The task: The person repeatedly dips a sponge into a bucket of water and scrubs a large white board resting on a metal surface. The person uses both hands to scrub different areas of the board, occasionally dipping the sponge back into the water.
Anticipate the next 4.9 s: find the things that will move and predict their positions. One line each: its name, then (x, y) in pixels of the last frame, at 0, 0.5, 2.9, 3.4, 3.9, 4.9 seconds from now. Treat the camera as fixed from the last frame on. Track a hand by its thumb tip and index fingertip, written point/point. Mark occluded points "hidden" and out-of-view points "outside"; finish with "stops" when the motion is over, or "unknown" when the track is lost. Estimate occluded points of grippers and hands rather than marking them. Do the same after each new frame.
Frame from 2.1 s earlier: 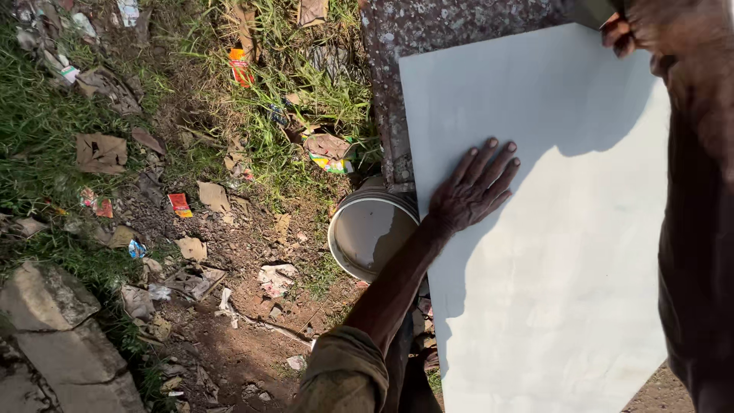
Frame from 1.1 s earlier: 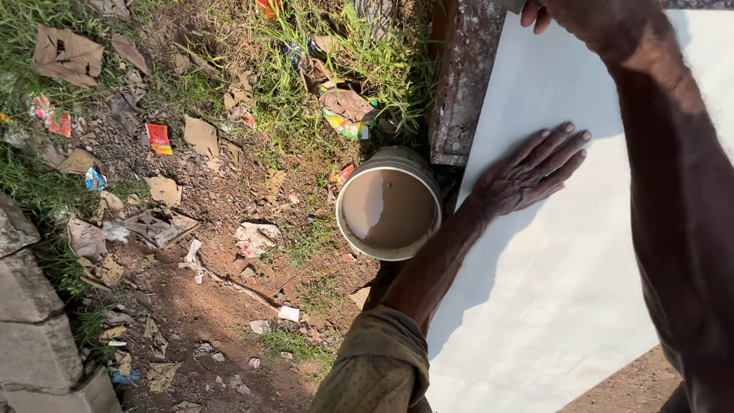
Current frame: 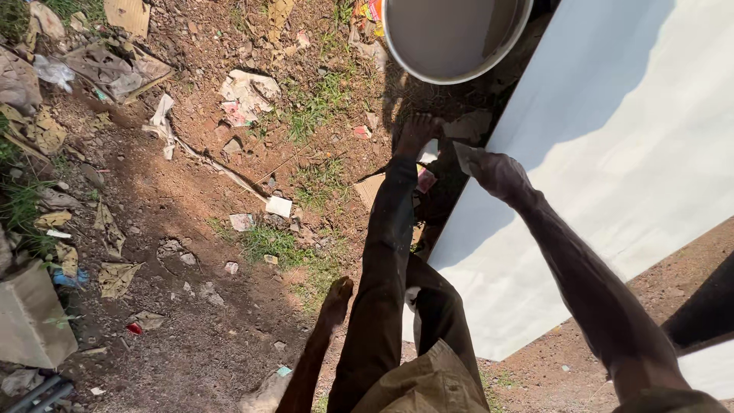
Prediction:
flat grey metal scraper blade: (464, 157) hidden (380, 345) (394, 371) (388, 409) hidden
left hand: (353, 273)/(351, 269) (310, 326)/(298, 323) unknown
right hand: (476, 153)/(473, 143) (491, 154)/(504, 160) (386, 343)/(378, 334) (391, 377)/(392, 375) outside outside

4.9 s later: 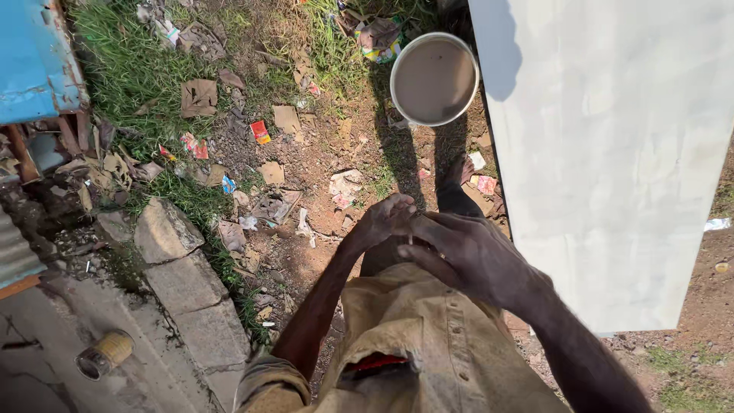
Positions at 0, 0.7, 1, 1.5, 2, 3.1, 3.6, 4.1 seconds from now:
dark green cloth sponge: hidden hidden hidden hidden (479, 109) (528, 14) outside hidden
left hand: (409, 209)/(412, 204) (403, 121)/(407, 124) (401, 124)/(408, 126) (409, 121)/(422, 133) (417, 127)/(430, 135) outside outside outside
right hand: (410, 259)/(416, 237) (430, 114)/(446, 93) (447, 120)/(462, 107) (461, 121)/(475, 114) (470, 113)/(495, 108) (560, 2)/outside outside unknown

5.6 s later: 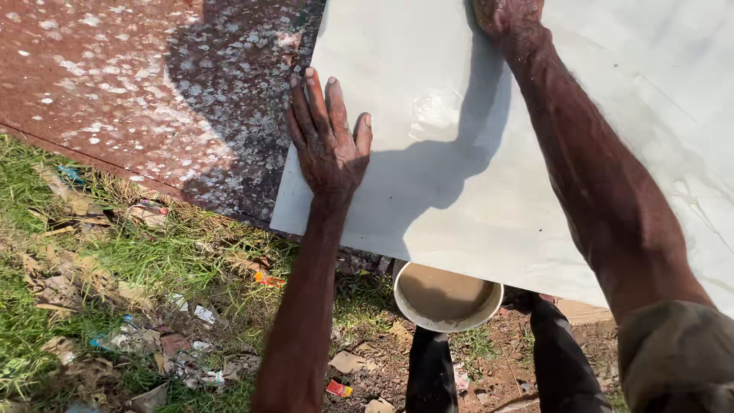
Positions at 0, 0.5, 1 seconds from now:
left hand: (366, 113)/(331, 79) (357, 119)/(324, 86) (342, 121)/(311, 88)

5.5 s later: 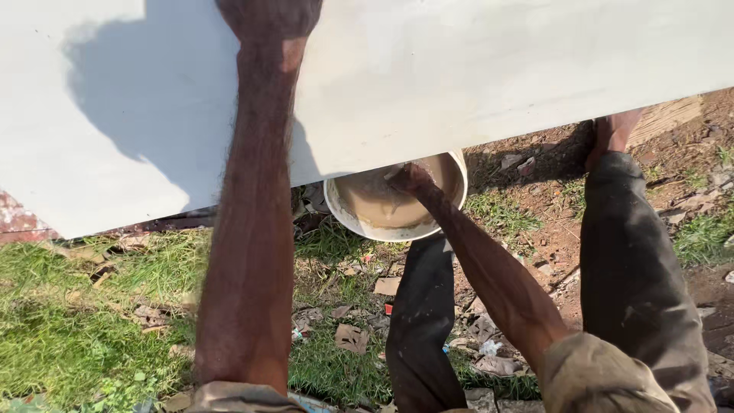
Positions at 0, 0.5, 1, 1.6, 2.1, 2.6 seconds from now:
dark green cloth sponge: (398, 177) outside outside outside outside outside
right hand: (381, 179)/(385, 159) outside outside outside outside outside

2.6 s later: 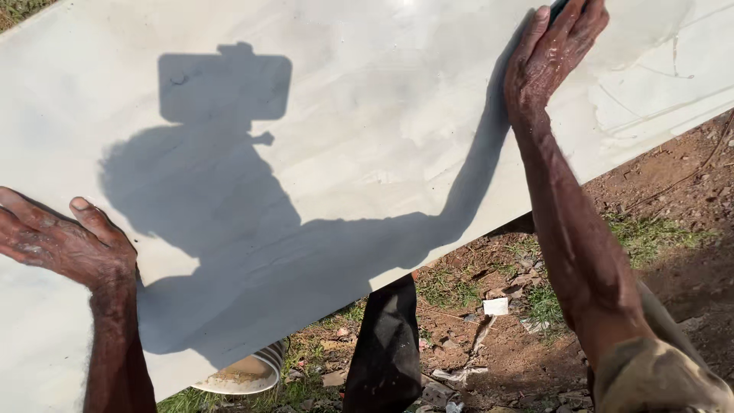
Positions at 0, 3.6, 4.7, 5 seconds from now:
dark green cloth sponge: (559, 11) (647, 126) (699, 115) (713, 112)
left hand: (75, 200)/outside (311, 25)/outside (310, 32)/(264, 0) (299, 19)/outside
right hand: (533, 5)/outside (631, 113)/(665, 103) outside (730, 83)/outside

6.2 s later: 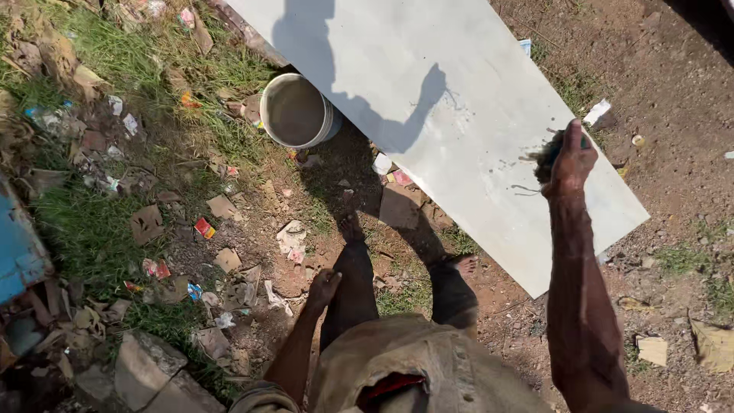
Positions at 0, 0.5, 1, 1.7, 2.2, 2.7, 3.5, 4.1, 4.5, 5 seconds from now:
dark green cloth sponge: (555, 155) (388, 96) (271, 138) (293, 155) (299, 155) (302, 158) (310, 149) (191, 52) (139, 6) (205, 42)
black sandpaper sheet: hidden hidden hidden hidden hidden hidden (319, 137) (230, 36) (201, 10) outside
left hand: (345, 265)/(337, 264) (306, 161)/(316, 144) (266, 130)/(270, 129) (290, 148)/(302, 149) (295, 145)/(310, 149) (299, 149)/(312, 154) (315, 141)/(316, 141) (193, 48)/(215, 25) outside (177, 5)/(228, 18)
right hand: (581, 117)/(565, 145) (411, 60)/(389, 68) (296, 99)/(300, 109) (334, 143)/(336, 128) (385, 159)/(390, 151) (378, 148)/(385, 143) (319, 126)/(324, 106) (245, 39)/(254, 15) (226, 48)/outside outside

